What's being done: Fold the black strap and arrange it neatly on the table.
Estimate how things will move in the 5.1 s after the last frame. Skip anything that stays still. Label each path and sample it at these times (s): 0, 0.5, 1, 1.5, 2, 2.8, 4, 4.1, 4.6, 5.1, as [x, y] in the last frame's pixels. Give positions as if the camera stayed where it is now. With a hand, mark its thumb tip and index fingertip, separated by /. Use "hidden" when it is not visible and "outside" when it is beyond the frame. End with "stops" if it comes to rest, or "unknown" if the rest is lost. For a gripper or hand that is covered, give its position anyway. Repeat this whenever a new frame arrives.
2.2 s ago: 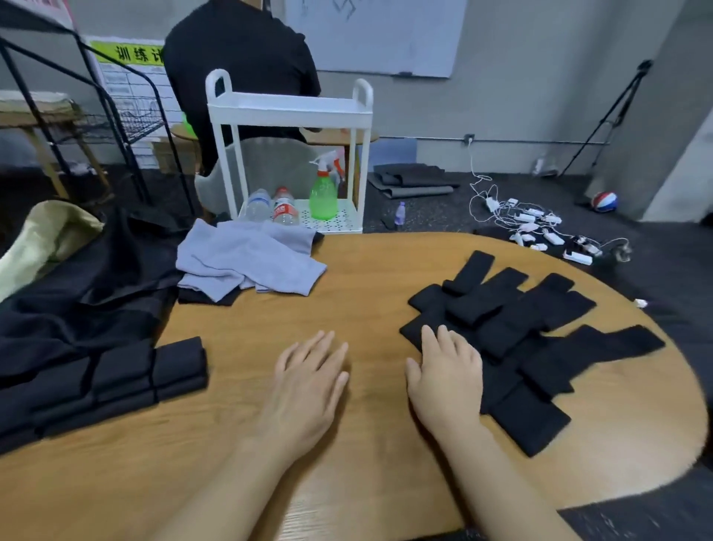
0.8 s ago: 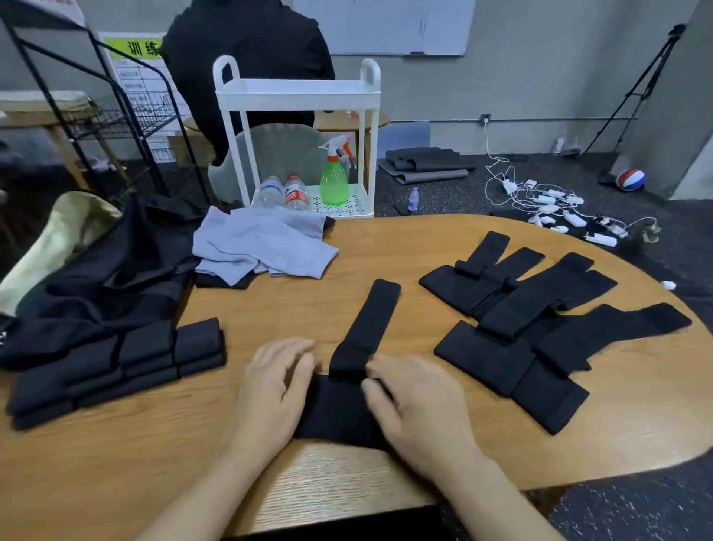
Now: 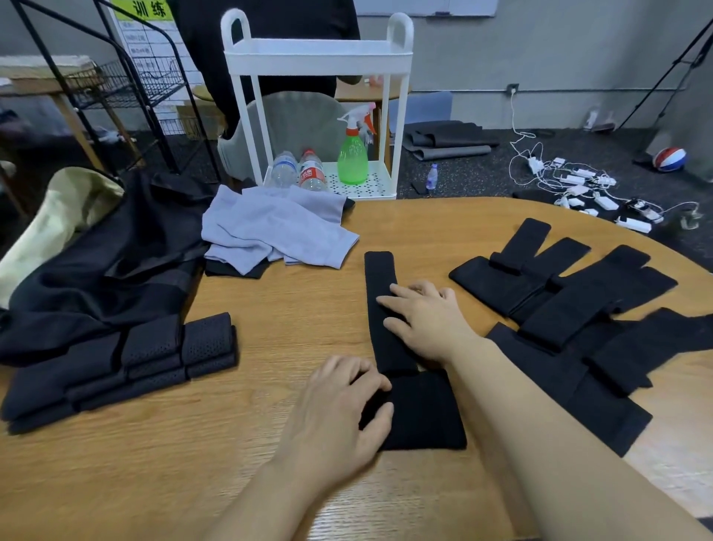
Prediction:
black wrist strap: [401, 390] [400, 392] [400, 399] [398, 361] [393, 366] [380, 392] [376, 341] [373, 338] [369, 339] [365, 368]
left hand: [390, 404]/[389, 389] [381, 409]/[384, 396] [365, 421]/[375, 403] [384, 375]/[368, 354] [383, 371]/[366, 338] [377, 424]/[362, 411] [363, 357]/[341, 322] [359, 353]/[328, 301] [354, 342]/[344, 316] [348, 392]/[357, 355]
right hand: [385, 312]/[377, 293] [406, 304]/[398, 280] [416, 457]/[404, 387] [408, 374]/[419, 357] [407, 366]/[443, 322] [385, 436]/[398, 399] [384, 360]/[395, 327] [381, 355]/[398, 314] [387, 343]/[411, 307] [374, 404]/[375, 377]

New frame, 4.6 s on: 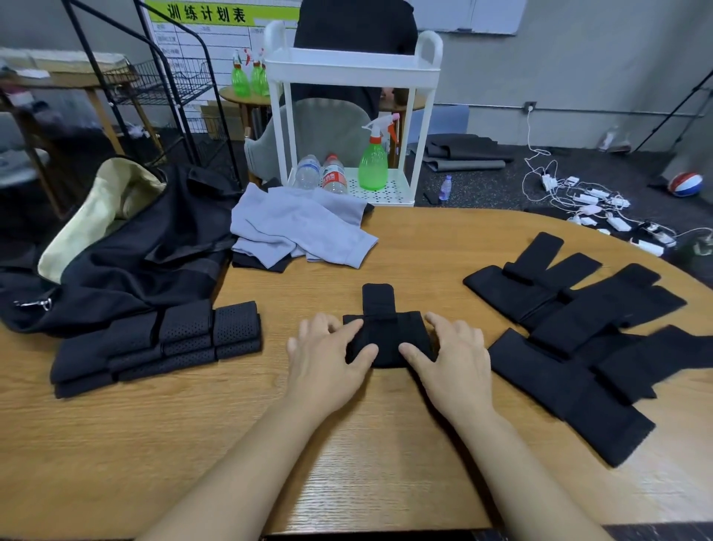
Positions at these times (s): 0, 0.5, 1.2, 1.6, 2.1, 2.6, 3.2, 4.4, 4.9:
black wrist strap: [385, 336] [381, 361] [390, 387] [394, 386] [378, 388] [380, 388] [370, 394] [128, 425] [141, 410]
left hand: [372, 336]/[363, 312] [367, 380]/[375, 348] [366, 403]/[374, 374] [365, 401]/[374, 371] [370, 414]/[368, 381] [361, 378]/[351, 341] [348, 377]/[336, 372] [67, 420]/[53, 406] [93, 446]/[117, 422]
right hand: [404, 339]/[427, 307] [390, 395]/[390, 371] [390, 335]/[400, 296] [376, 332]/[363, 333] [389, 403]/[383, 386] [396, 362]/[405, 337] [371, 376]/[407, 363] [128, 402]/[149, 375] [129, 444]/[139, 431]

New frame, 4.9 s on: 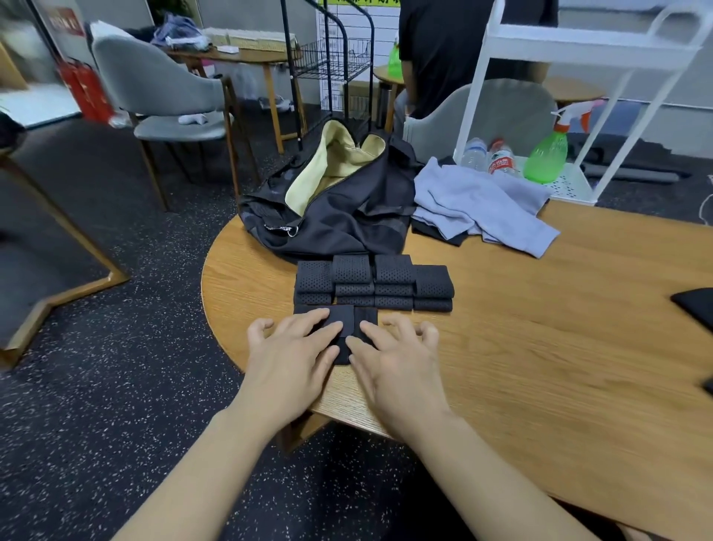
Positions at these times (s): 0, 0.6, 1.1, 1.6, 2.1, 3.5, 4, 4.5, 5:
black wrist strap: [695, 306] [695, 306] [695, 306] [699, 314] [602, 327] [558, 409] [569, 403] [561, 401] [575, 361]
left hand: [331, 348]/[334, 337] [474, 316]/[479, 301] [589, 353]/[591, 341] [613, 350]/[593, 340] [573, 331]/[569, 315] [605, 415]/[593, 390] [612, 428]/[607, 393] [577, 412]/[596, 396] [638, 381]/[624, 354]
right hand: [355, 356]/[356, 348] [514, 338]/[502, 321] outside outside [663, 382]/[678, 374] [607, 323]/[590, 299] [678, 352]/[661, 320] [652, 464]/[632, 393] [640, 388]/[654, 369]

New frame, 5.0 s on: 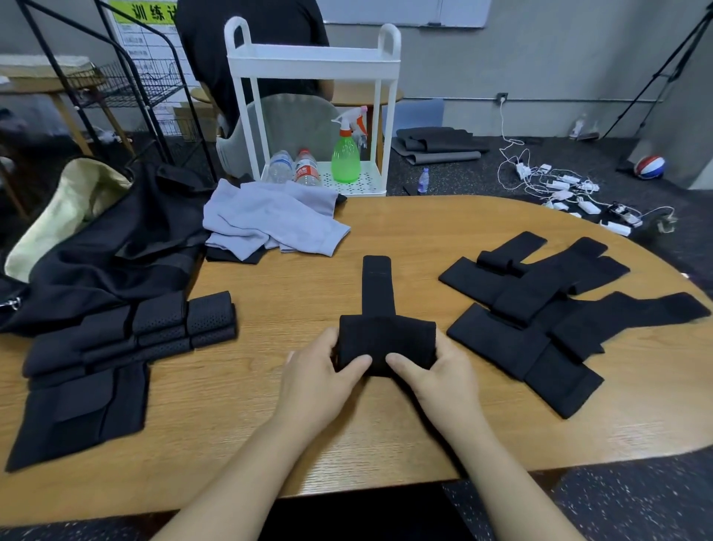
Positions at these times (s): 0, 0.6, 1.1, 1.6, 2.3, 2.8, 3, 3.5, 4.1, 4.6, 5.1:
black wrist strap: [384, 338] [382, 348] [381, 350] [379, 356] [370, 352] [362, 322] [358, 319] [353, 325] [350, 341] [352, 366] [341, 367]
left hand: [372, 354]/[367, 332] [370, 353]/[365, 316] [375, 353]/[377, 335] [364, 378]/[358, 372] [363, 360]/[357, 352] [350, 335]/[341, 319] [347, 325]/[330, 313] [342, 322]/[314, 282] [334, 351]/[343, 319] [335, 381]/[343, 342] [335, 381]/[331, 331]
right hand: [386, 356]/[398, 335] [393, 349]/[403, 329] [398, 353]/[397, 326] [376, 397]/[377, 351] [376, 369]/[377, 353] [370, 336]/[376, 320] [367, 327]/[374, 316] [362, 324]/[379, 304] [358, 354]/[352, 331] [337, 349]/[365, 289] [354, 345]/[339, 333]

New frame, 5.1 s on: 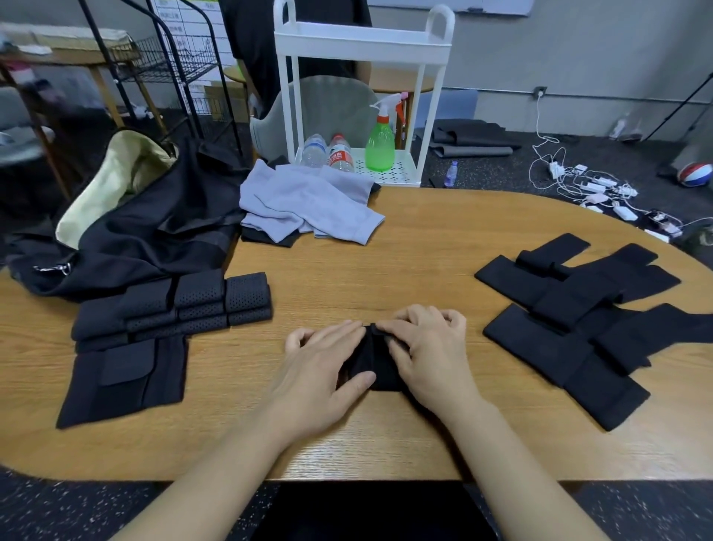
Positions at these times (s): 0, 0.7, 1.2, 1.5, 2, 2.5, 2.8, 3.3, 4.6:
black wrist strap: [379, 357] [387, 357] [391, 356] [391, 356] [316, 369] [240, 357] stops
black wrist strap: [524, 276] [524, 276] [524, 276] [524, 276] [524, 276] [524, 276] [524, 276] [524, 276] [479, 266]
left hand: [373, 371]/[367, 320] [375, 374]/[371, 327] [372, 345]/[359, 309] [375, 344]/[358, 325] [292, 358]/[271, 330] [215, 351]/[187, 329] [209, 354]/[213, 341] [227, 381]/[240, 363] [414, 308]/[411, 299]
right hand: [390, 336]/[375, 323] [385, 367]/[390, 353] [407, 337]/[436, 309] [402, 337]/[433, 330] [324, 348]/[358, 327] [250, 333]/[286, 310] [256, 343]/[267, 326] [262, 368]/[260, 360] [464, 277]/[468, 275]

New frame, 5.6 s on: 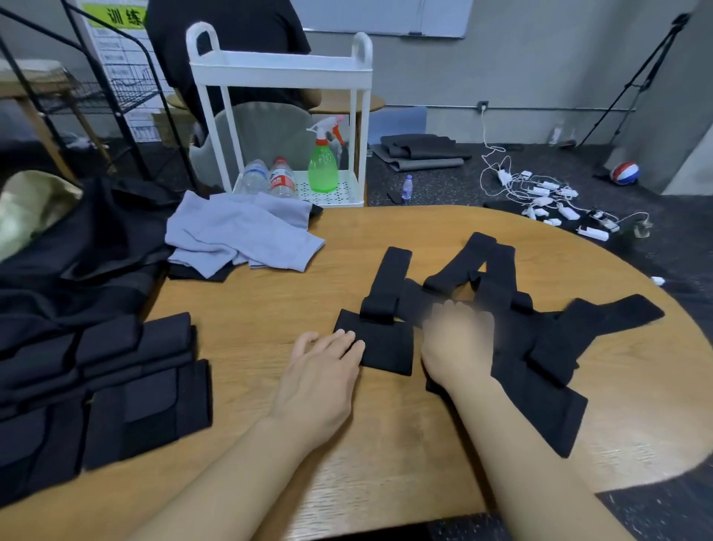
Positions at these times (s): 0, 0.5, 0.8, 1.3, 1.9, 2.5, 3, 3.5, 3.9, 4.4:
black wrist strap: [377, 332] [353, 398] [352, 409] [355, 406] [352, 407] [346, 410] [349, 415] [347, 375] stops
left hand: [348, 368]/[358, 356] [324, 407]/[333, 398] [328, 420]/[339, 395] [326, 423]/[335, 402] [326, 427]/[335, 401] [320, 449]/[334, 409] [309, 411]/[317, 424] [332, 388]/[321, 365] [338, 384]/[319, 331] [330, 380]/[330, 358]
right hand: [433, 316]/[437, 315] [386, 341]/[378, 321] [344, 357]/[332, 337] [344, 318]/[341, 297] [339, 302]/[342, 293] [353, 455]/[355, 394] [366, 441]/[366, 418] [354, 383]/[368, 372] [359, 375]/[372, 360] [366, 380]/[374, 352]

